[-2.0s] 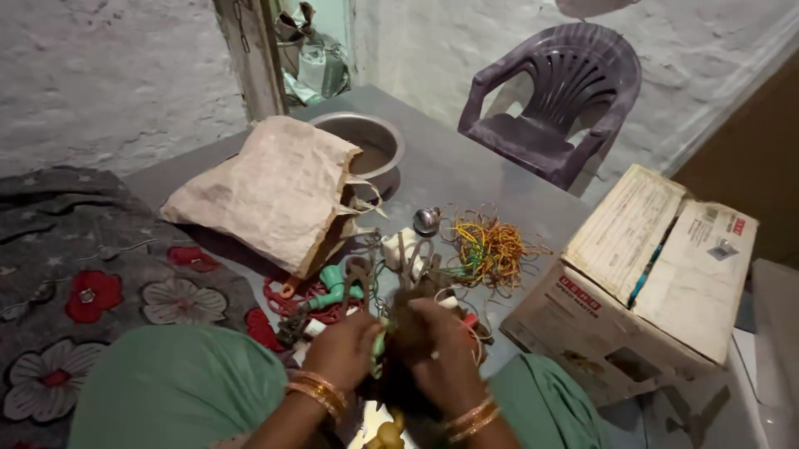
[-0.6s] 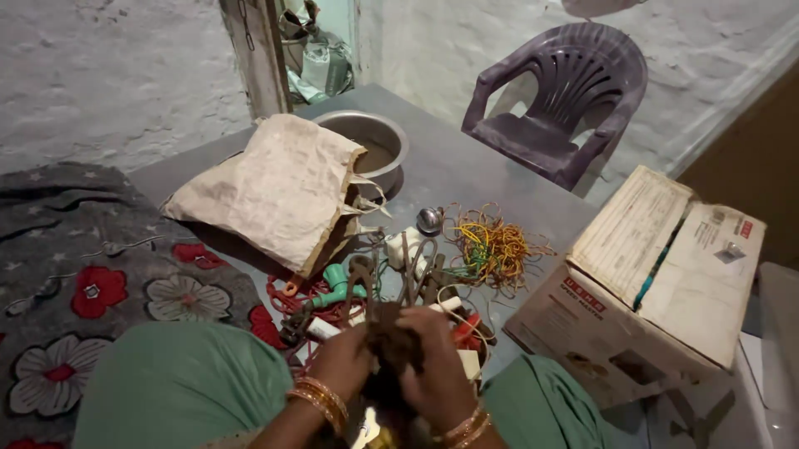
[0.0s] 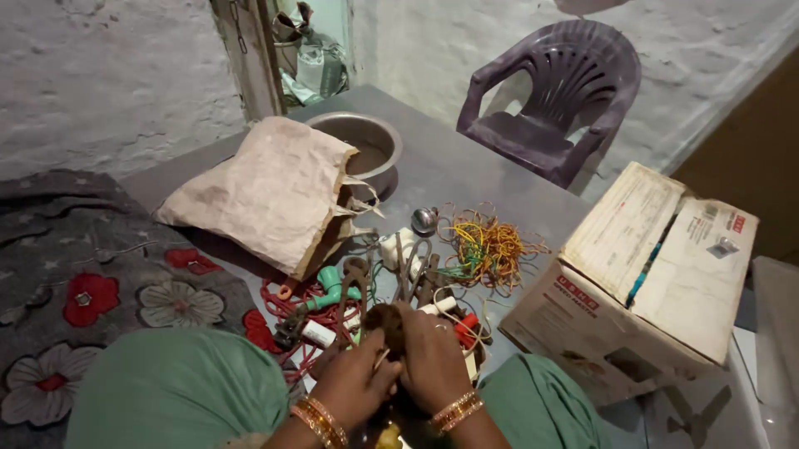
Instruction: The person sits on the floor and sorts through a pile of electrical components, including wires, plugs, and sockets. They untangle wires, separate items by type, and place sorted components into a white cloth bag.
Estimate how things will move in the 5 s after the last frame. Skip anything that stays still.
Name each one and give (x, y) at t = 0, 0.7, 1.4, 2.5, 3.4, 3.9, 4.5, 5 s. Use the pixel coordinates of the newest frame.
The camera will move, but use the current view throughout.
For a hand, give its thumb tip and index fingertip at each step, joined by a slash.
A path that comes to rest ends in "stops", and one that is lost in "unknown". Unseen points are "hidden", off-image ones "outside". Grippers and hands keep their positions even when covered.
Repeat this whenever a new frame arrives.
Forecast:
cream charger with cable: (469, 364) (383, 328) (460, 361) hidden (413, 343) (367, 330) (463, 370) (411, 357)
dark brown wiping cloth: (386, 331) (409, 365) (384, 363) (408, 362) (417, 381) (433, 371) (390, 371) (406, 383)
left hand: (396, 366)/(393, 350) (344, 336)/(348, 329) (370, 346)/(373, 339) (372, 352)/(369, 351) (396, 350)/(392, 350) (344, 328)/(358, 329) (364, 324)/(380, 315) (400, 342)/(399, 319)
right hand: (408, 346)/(401, 306) (431, 345)/(445, 290) (382, 352)/(380, 316) (422, 321)/(456, 303) (430, 305)/(428, 322) (511, 292)/(500, 305) (392, 340)/(394, 316) (420, 325)/(434, 305)

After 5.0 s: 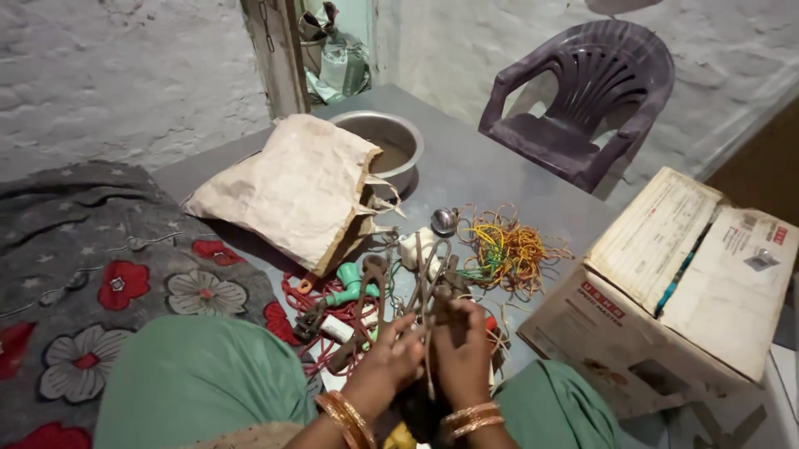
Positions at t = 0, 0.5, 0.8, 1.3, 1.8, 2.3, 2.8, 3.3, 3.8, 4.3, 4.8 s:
cream charger with cable: (428, 355) (414, 335) (410, 320) (479, 367) (393, 338) (482, 367) (479, 369) (413, 334) (488, 368) (413, 328) (484, 369)
dark brown wiping cloth: (422, 380) (431, 370) (424, 374) (397, 379) (414, 377) (388, 395) (395, 390) (422, 391) (413, 389) (423, 388) (409, 388)
left hand: (417, 340)/(416, 317) (418, 361)/(410, 357) (394, 350)/(396, 345) (377, 356)/(387, 336) (372, 341)/(369, 339) (381, 350)/(378, 346) (380, 339)/(377, 336) (366, 354)/(384, 330) (396, 346)/(392, 347) (371, 336)/(381, 327) (391, 342)/(401, 345)
right hand: (438, 324)/(452, 305) (436, 322)/(453, 304) (436, 319)/(450, 302) (401, 352)/(398, 327) (422, 343)/(431, 308) (396, 364)/(387, 336) (410, 350)/(404, 325) (442, 347)/(436, 323) (426, 355)/(421, 333) (455, 338)/(447, 315) (422, 348)/(417, 325)

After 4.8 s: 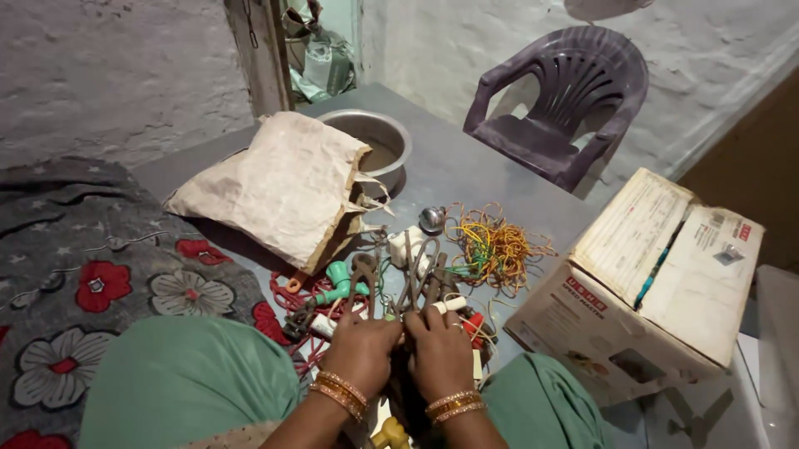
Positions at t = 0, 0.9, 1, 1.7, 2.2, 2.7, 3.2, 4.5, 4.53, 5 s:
cream charger with cable: (476, 364) (409, 339) (411, 337) (478, 366) (418, 333) (447, 281) (432, 338) (431, 326) (431, 326) (443, 297)
dark brown wiping cloth: (402, 384) (406, 389) (407, 390) (407, 396) (412, 384) (414, 400) (431, 385) (428, 380) (427, 379) (418, 383)
left hand: (384, 340)/(394, 342) (393, 345)/(395, 343) (399, 343)/(398, 346) (411, 344)/(403, 337) (402, 350)/(393, 354) (400, 345)/(402, 341) (412, 366)/(410, 373) (387, 347)/(396, 346) (384, 346)/(395, 344) (391, 347)/(403, 324)
right hand: (414, 344)/(410, 322) (426, 341)/(421, 319) (428, 339)/(424, 319) (419, 341)/(420, 322) (443, 338)/(440, 311) (420, 343)/(421, 319) (462, 328)/(458, 304) (468, 327)/(462, 299) (467, 327)/(462, 300) (438, 340)/(437, 311)

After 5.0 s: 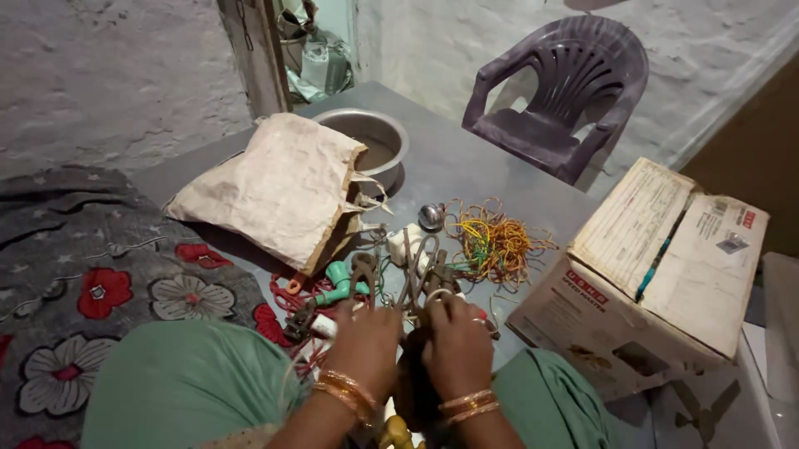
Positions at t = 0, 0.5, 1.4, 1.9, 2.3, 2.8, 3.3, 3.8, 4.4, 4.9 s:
cream charger with cable: (437, 293) (422, 327) (402, 365) (424, 326) (417, 316) (428, 325) (405, 345) (370, 305) (380, 316) (359, 334)
dark brown wiping cloth: (415, 380) (421, 380) (415, 390) (431, 376) (420, 373) (424, 379) (429, 371) (393, 355) (398, 361) (359, 344)
left hand: (386, 345)/(398, 321) (395, 345)/(405, 341) (409, 325)/(407, 345) (395, 338)/(387, 353) (399, 328)/(397, 333) (415, 330)/(412, 335) (383, 317)/(395, 354) (354, 309)/(363, 302) (360, 313)/(379, 303) (338, 303)/(370, 305)
right hand: (434, 337)/(431, 307) (453, 327)/(446, 300) (430, 340)/(427, 311) (471, 315)/(466, 298) (453, 324)/(450, 301) (451, 330)/(448, 301) (452, 334)/(442, 301) (390, 356)/(382, 339) (411, 314)/(415, 293) (373, 332)/(357, 300)

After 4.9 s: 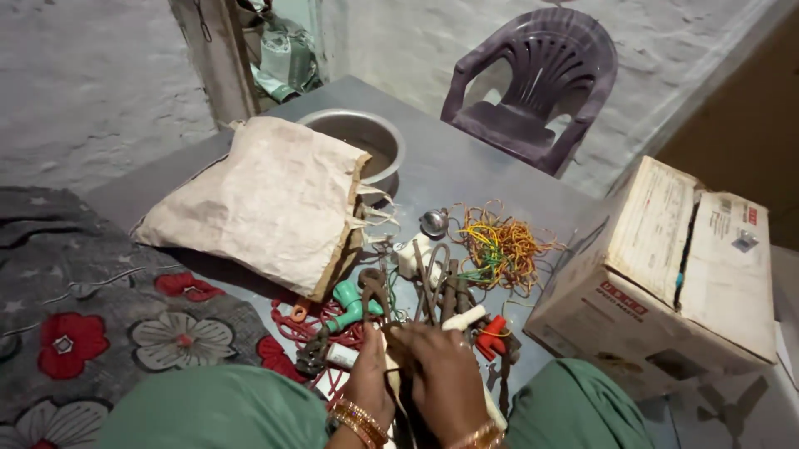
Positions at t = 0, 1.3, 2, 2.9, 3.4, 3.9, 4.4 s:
cream charger with cable: (391, 362) (395, 355) (386, 334) (395, 360) (388, 360) (393, 341) (384, 333)
dark brown wiping cloth: (404, 380) (421, 377) (417, 365) (411, 390) (402, 391) (397, 399) (395, 408)
left hand: (366, 329)/(400, 329) (368, 326)/(403, 347) (360, 319)/(405, 326) (369, 329)/(405, 341) (367, 326)/(402, 342) (368, 325)/(409, 348) (355, 318)/(396, 328)
right hand: (417, 365)/(397, 331) (423, 348)/(417, 325) (400, 395)/(384, 348) (424, 378)/(400, 328) (416, 381)/(397, 332) (400, 395)/(384, 352) (404, 395)/(381, 352)

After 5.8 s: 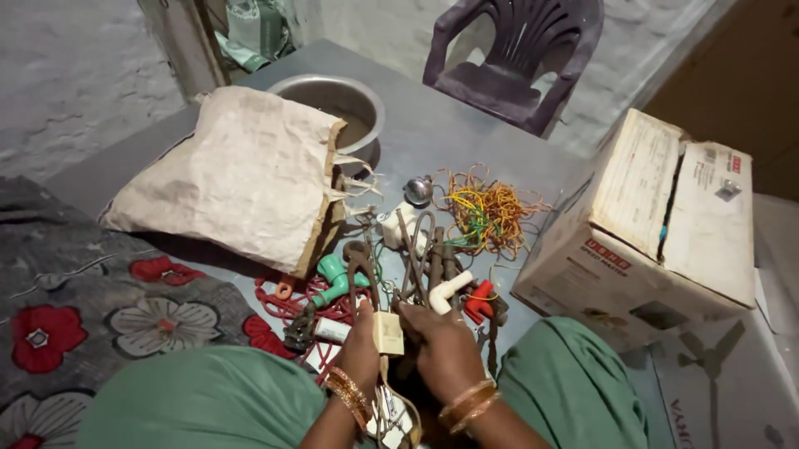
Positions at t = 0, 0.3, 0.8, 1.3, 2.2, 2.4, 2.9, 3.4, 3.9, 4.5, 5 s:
cream charger with cable: (388, 333) (375, 314) (378, 325) (371, 321) (378, 303) (389, 280) (393, 273) (390, 276) (388, 265) (382, 267) (376, 272)
dark brown wiping cloth: (409, 374) (399, 372) (396, 365) (389, 359) (426, 343) (436, 333) (409, 337) (400, 333) (405, 329) (407, 323) (395, 301)
left hand: (361, 301)/(395, 317) (340, 293)/(384, 293) (360, 295)/(382, 301) (352, 298)/(384, 308) (357, 283)/(373, 284) (386, 257)/(387, 258) (376, 254)/(387, 253) (379, 254)/(392, 258) (369, 247)/(388, 247) (369, 250)/(376, 251) (368, 248)/(364, 249)
right hand: (421, 334)/(404, 304) (410, 338)/(401, 311) (413, 331)/(386, 294) (412, 343)/(386, 306) (441, 307)/(439, 284) (436, 294)/(428, 284) (397, 302)/(399, 294) (394, 303)/(385, 296) (402, 295)/(387, 299) (406, 283)/(392, 299) (404, 270)/(401, 258)

